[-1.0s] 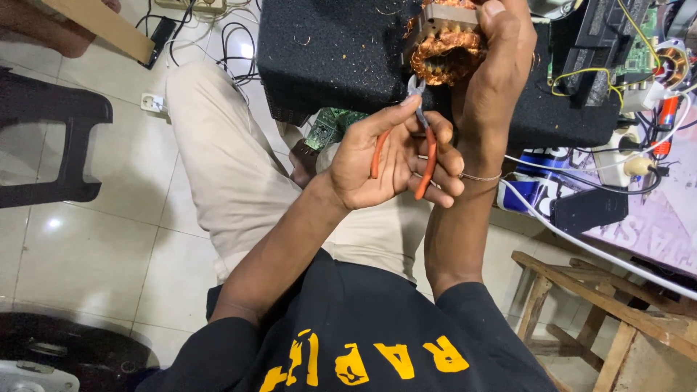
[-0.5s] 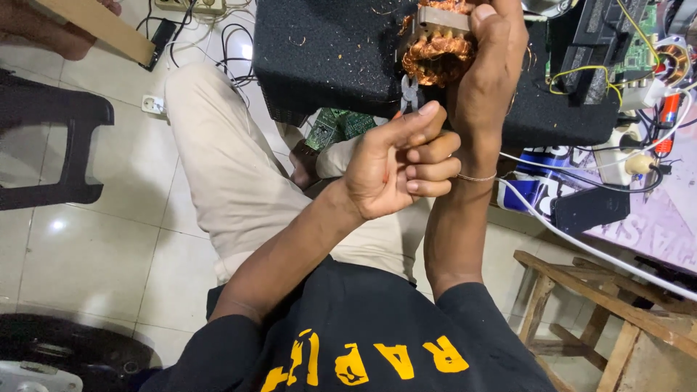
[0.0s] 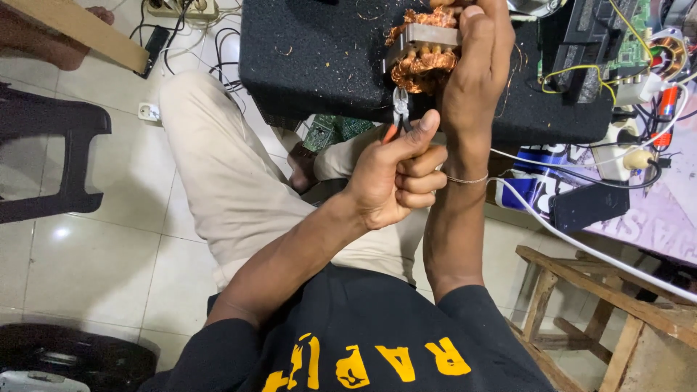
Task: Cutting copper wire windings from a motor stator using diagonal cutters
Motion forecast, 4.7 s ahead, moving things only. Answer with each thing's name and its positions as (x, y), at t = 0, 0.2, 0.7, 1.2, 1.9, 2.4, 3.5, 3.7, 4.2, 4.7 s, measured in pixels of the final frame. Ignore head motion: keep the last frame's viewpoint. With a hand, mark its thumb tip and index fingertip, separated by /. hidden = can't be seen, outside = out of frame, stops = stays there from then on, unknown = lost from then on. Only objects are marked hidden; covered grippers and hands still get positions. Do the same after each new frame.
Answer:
orange-handled diagonal cutters: (397, 125) (395, 130) (383, 126) (393, 138) (399, 120) (388, 135) (370, 142) (371, 139) (373, 133) (382, 136)
motor stator with copper windings: (425, 48) (422, 50) (427, 44) (427, 39) (420, 47) (420, 56) (411, 38) (408, 41) (407, 45) (414, 45)
left hand: (426, 122)/(409, 151) (425, 127)/(405, 157) (421, 133)/(382, 160) (400, 124)/(424, 163) (406, 104)/(402, 150) (419, 135)/(401, 167) (396, 143)/(397, 164) (395, 133)/(402, 160) (382, 124)/(397, 155) (397, 132)/(410, 164)
right hand: (475, 13)/outside (473, 12)/outside (474, 9)/outside (483, 1)/outside (474, 9)/(451, 7) (476, 7)/outside outside (462, 0)/outside (437, 4)/(413, 2) outside/(428, 9)

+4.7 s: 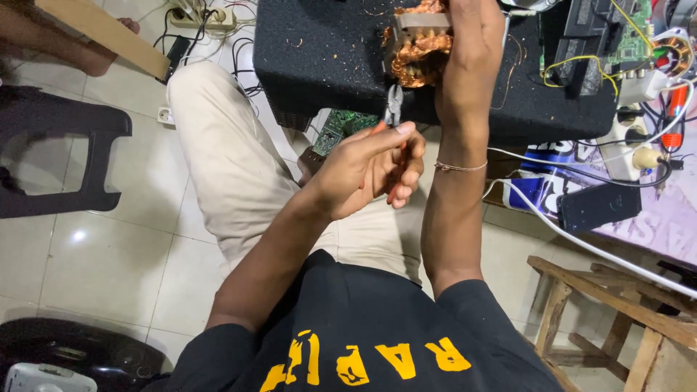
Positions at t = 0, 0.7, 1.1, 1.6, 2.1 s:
orange-handled diagonal cutters: (389, 127) (419, 137) (451, 138) (443, 132) (435, 129)
motor stator with copper windings: (419, 39) (479, 33) (481, 35) (469, 38) (456, 39)
left hand: (403, 123)/(416, 154) (448, 143)/(452, 164) (478, 147)/(479, 170) (468, 134)/(475, 160) (457, 135)/(463, 160)
right hand: outside/(433, 5) outside outside outside outside

